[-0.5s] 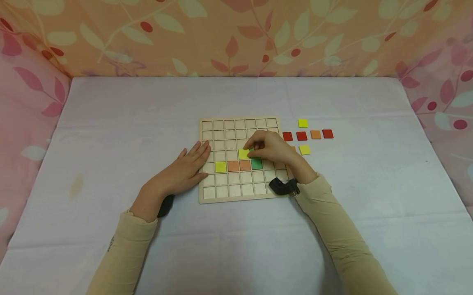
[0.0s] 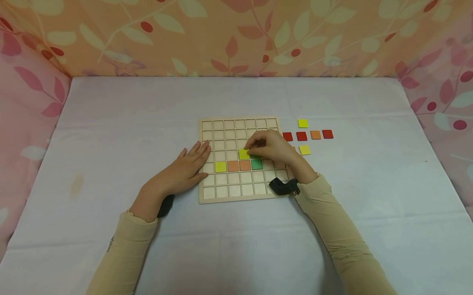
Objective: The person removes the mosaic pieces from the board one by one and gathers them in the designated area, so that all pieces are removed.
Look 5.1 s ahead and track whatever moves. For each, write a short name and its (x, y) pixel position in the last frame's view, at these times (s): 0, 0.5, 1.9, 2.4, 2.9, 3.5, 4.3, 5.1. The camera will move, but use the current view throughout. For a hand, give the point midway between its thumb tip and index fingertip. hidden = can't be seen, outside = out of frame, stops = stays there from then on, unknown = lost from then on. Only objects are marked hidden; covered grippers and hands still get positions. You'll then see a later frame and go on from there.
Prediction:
yellow square tile: (244, 154) (244, 155) (248, 157) (255, 158) (263, 157) (274, 151) (287, 147) (295, 143)
right hand: (245, 152) (246, 152) (250, 154) (258, 155) (266, 154) (278, 148) (291, 144) (298, 141)

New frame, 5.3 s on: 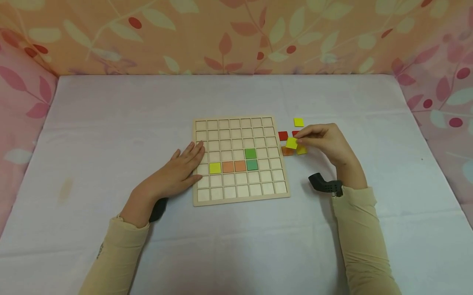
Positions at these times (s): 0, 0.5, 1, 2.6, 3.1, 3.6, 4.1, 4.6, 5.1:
yellow square tile: (292, 143) (297, 141) (301, 139) (313, 146) stops
right hand: (296, 140) (302, 137) (305, 135) (317, 141) (316, 142) (316, 142) (316, 145) (319, 141) (311, 140)

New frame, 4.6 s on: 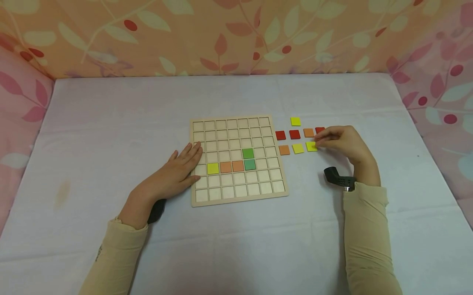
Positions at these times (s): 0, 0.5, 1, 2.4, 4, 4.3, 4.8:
right hand: (316, 140) (308, 139) (298, 142) (272, 150) (251, 152) stops

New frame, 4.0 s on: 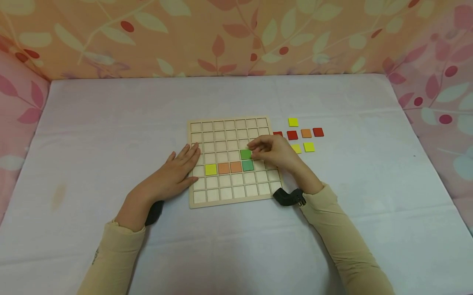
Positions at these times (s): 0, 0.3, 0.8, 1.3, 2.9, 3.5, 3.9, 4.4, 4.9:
light green square tile: (246, 154) (246, 152) (246, 154) (246, 154) (253, 153) (260, 152) (264, 153) (268, 152) (274, 151)
right hand: (248, 152) (247, 152) (246, 153) (245, 153) (253, 150) (261, 148) (264, 149) (269, 148) (274, 147)

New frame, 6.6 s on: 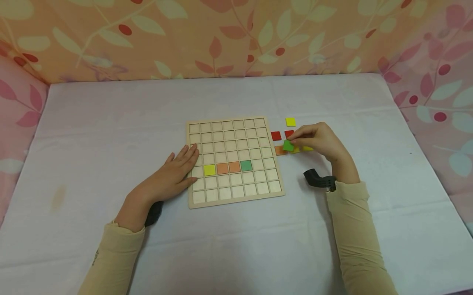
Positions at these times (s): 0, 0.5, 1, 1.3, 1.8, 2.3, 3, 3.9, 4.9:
light green square tile: (288, 145) (296, 143) (307, 141) (312, 140) (314, 142) (317, 142) (320, 144) stops
right hand: (290, 141) (299, 137) (311, 136) (315, 136) (319, 137) (321, 136) (324, 138) (321, 140) (316, 136)

